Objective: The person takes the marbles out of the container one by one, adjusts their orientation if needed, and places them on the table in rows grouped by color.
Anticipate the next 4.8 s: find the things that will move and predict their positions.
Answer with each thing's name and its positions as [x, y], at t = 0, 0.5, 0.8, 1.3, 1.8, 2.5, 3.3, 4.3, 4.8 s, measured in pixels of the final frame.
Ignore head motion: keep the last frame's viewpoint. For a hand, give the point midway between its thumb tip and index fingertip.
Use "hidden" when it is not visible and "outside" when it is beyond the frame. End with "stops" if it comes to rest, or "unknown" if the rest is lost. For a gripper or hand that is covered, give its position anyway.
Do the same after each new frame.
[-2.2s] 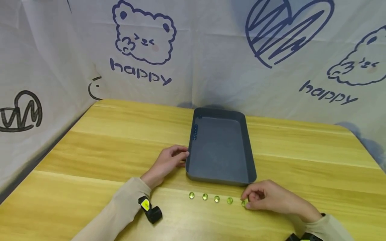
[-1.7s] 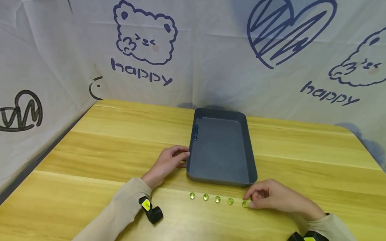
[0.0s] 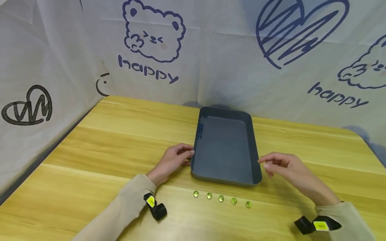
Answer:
blue glass marble: [200, 137] [200, 137] [200, 137] [200, 137] [200, 137] [200, 137] [201, 138] [206, 125] [209, 116]
right hand: [256, 160] [245, 137] [236, 119] [212, 110] [202, 125] [199, 134] [199, 136] [203, 125] [206, 117]

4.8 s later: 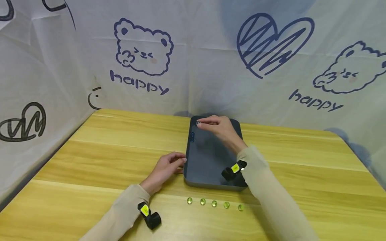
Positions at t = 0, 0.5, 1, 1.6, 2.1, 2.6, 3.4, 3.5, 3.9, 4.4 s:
blue glass marble: [198, 123] [202, 135] [211, 145] [201, 162] [186, 188] [178, 209] [180, 224] stops
right hand: [196, 124] [199, 135] [207, 144] [199, 160] [186, 184] [177, 205] [177, 220] stops

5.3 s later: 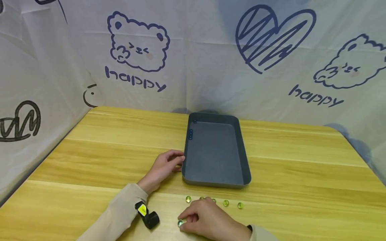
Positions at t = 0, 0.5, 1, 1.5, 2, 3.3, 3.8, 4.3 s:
right hand: [177, 220] [178, 220] [177, 220] [178, 219] [187, 198] [215, 139] [195, 127] [192, 133]

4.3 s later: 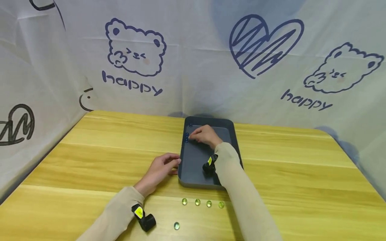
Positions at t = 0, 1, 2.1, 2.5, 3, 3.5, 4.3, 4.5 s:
blue glass marble: [186, 141] [186, 141] [189, 136] [191, 133] [195, 141] [199, 151] [199, 166] [201, 175]
right hand: [188, 136] [185, 140] [187, 136] [189, 133] [193, 141] [196, 150] [197, 165] [198, 172]

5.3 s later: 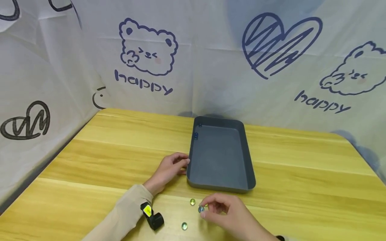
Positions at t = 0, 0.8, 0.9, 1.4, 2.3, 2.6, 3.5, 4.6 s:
blue glass marble: [201, 210] [199, 229] stops
right hand: [199, 203] [196, 224] stops

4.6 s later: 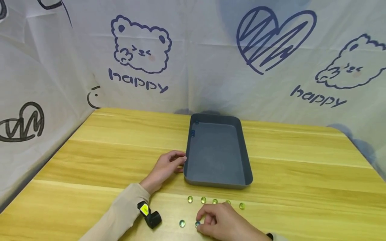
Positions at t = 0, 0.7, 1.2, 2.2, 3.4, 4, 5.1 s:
right hand: [195, 221] [192, 219] [192, 221] [193, 222] [212, 158] [197, 128] [191, 135]

